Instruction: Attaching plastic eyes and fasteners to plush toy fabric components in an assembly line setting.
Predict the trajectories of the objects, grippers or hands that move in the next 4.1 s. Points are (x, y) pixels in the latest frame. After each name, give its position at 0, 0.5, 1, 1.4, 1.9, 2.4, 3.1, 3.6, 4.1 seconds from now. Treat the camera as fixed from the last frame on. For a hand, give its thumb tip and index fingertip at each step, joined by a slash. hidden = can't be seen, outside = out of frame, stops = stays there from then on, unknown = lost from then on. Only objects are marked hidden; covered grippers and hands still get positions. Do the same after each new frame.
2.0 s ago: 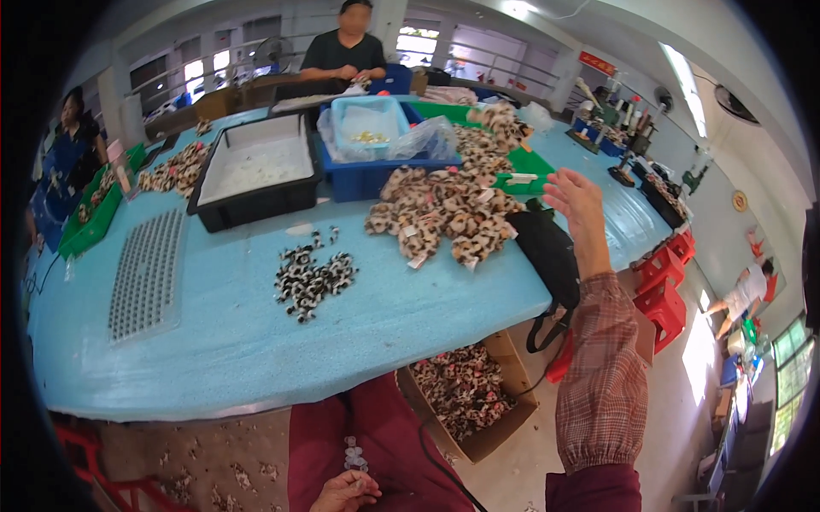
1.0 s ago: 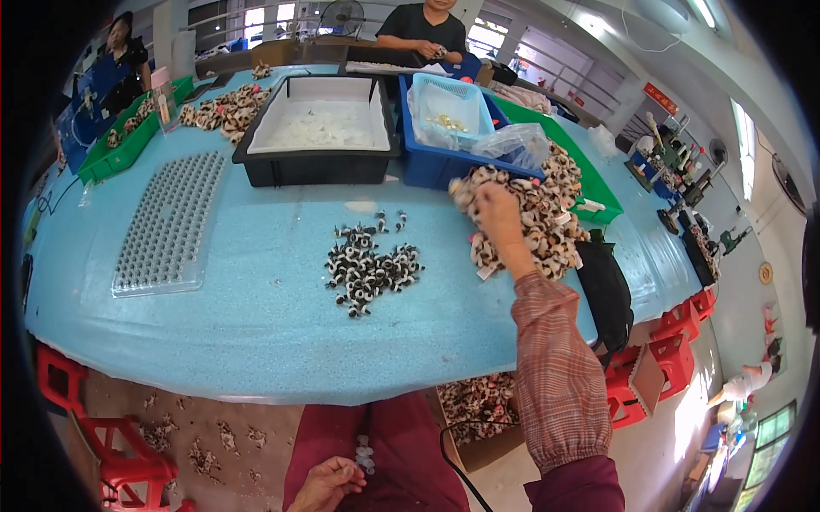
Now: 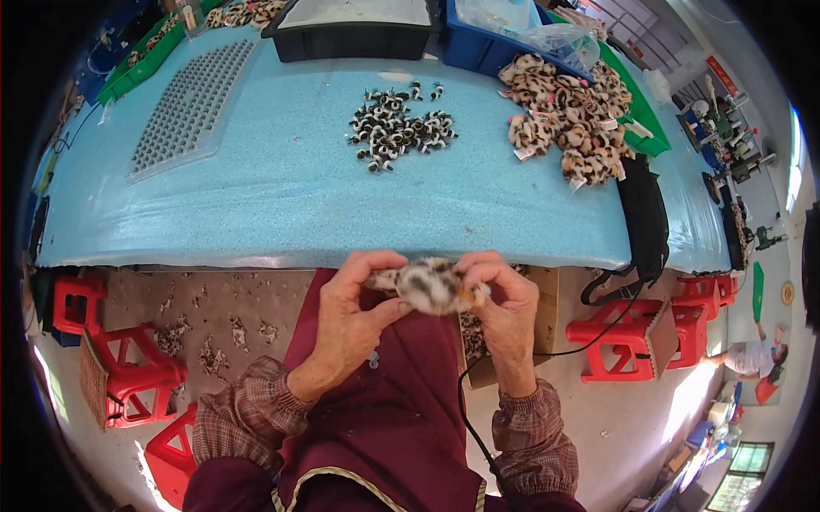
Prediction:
leopard-print plush fabric piece: (432, 285) (440, 311) (427, 324) (420, 324) (428, 318) (396, 335) (401, 358) (408, 358) (373, 350)
left hand: (404, 298)/(404, 270) (425, 347)/(424, 298) (431, 345)/(429, 308) (432, 341)/(433, 306) (423, 341)/(408, 294) (408, 339)/(405, 314) (391, 334)/(412, 335) (400, 336)/(415, 331) (360, 334)/(372, 328)
right hand: (463, 293)/(463, 283) (471, 310)/(472, 318) (469, 291)/(461, 282) (443, 315)/(442, 309) (449, 315)/(450, 302) (428, 330)/(425, 316) (419, 322)/(419, 326) (427, 321)/(426, 324) (483, 193)/(481, 190)

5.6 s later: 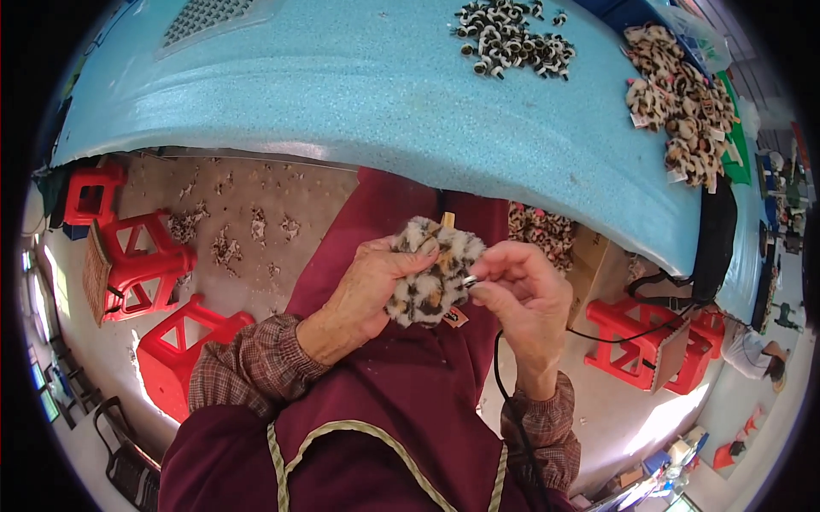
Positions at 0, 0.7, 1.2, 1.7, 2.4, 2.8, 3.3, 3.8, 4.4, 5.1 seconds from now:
leopard-print plush fabric piece: (432, 271) (433, 306) (417, 329) (399, 365) (388, 376) (394, 373) (385, 374) (383, 368) (382, 370) (382, 374)
left hand: (428, 244)/(441, 243) (436, 301)/(444, 274) (420, 334)/(422, 303) (383, 369)/(390, 347) (381, 380)/(380, 360) (371, 390)/(378, 377) (366, 399)/(372, 381) (365, 404)/(370, 399) (368, 405)/(376, 397) (378, 415)/(377, 392)
right hand: (480, 282)/(490, 253) (456, 288)/(461, 272) (448, 317)/(446, 304) (412, 371)/(415, 354) (394, 391)/(403, 377) (403, 400)/(408, 394) (403, 405)/(400, 396) (406, 416)/(406, 413) stops

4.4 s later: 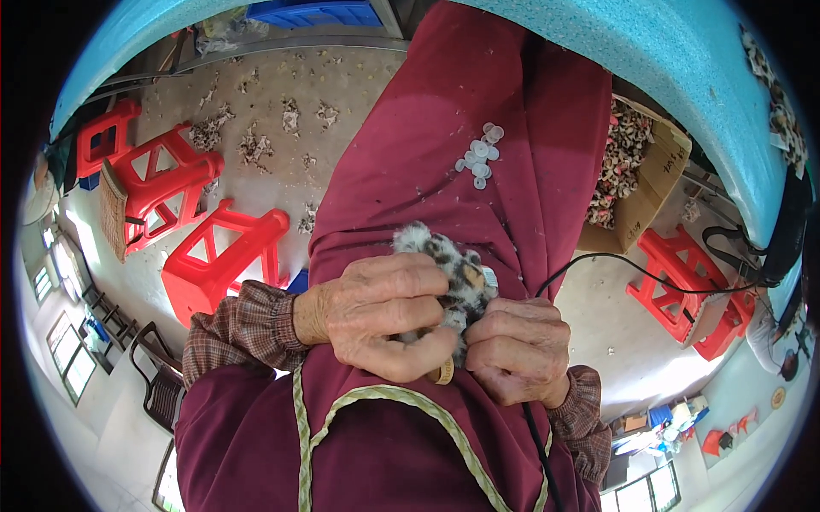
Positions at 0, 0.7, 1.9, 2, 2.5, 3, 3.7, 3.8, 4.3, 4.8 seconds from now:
leopard-print plush fabric piece: (451, 287) (450, 292) (459, 315) (467, 314) (466, 303) (449, 310) (445, 308) (444, 307) (448, 295) (448, 297)
translucent white plastic washer: hidden hidden hidden hidden (499, 129) (447, 273) (447, 273) (446, 270) hidden hidden
left hand: (429, 334)/(445, 329) (440, 346)/(443, 318) (438, 305)/(466, 293) (441, 300)/(473, 291) (439, 289)/(468, 283) (426, 298)/(454, 289) (433, 313)/(451, 285) (436, 309)/(450, 278) (446, 287)/(455, 253) (428, 282)/(460, 259)
right hand: (470, 351)/(480, 356) (474, 349)/(482, 353) (514, 223)/(516, 213) (522, 145)/(520, 137) (506, 134)/(501, 121) (452, 272)/(444, 259) (457, 275)/(447, 261) (457, 274)/(446, 259) (461, 268)/(460, 263) (457, 309)/(460, 280)

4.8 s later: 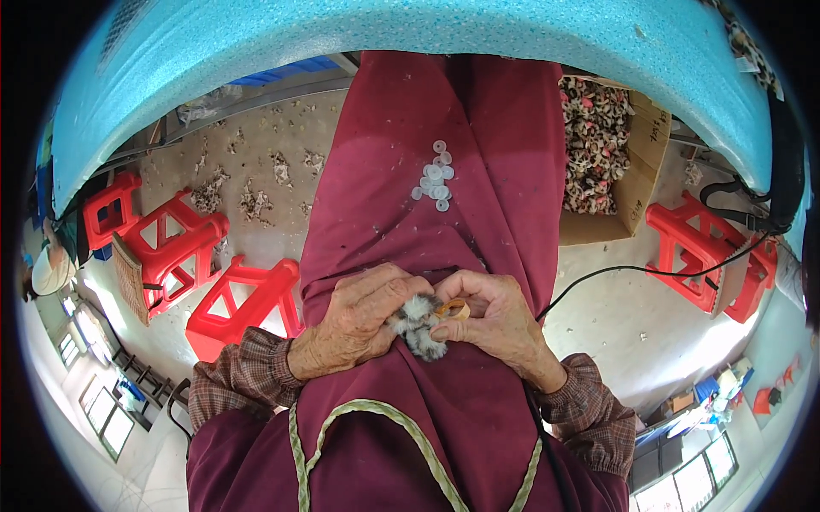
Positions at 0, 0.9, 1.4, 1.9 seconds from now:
leopard-print plush fabric piece: (422, 324) (425, 319) (426, 306) (421, 307)
left hand: (402, 312)/(424, 285) (426, 319)/(427, 286) (425, 301)/(428, 270) (422, 310)/(425, 274)
right hand: (430, 334)/(431, 305) (433, 325)/(438, 302) (433, 324)/(438, 285) (428, 318)/(440, 290)

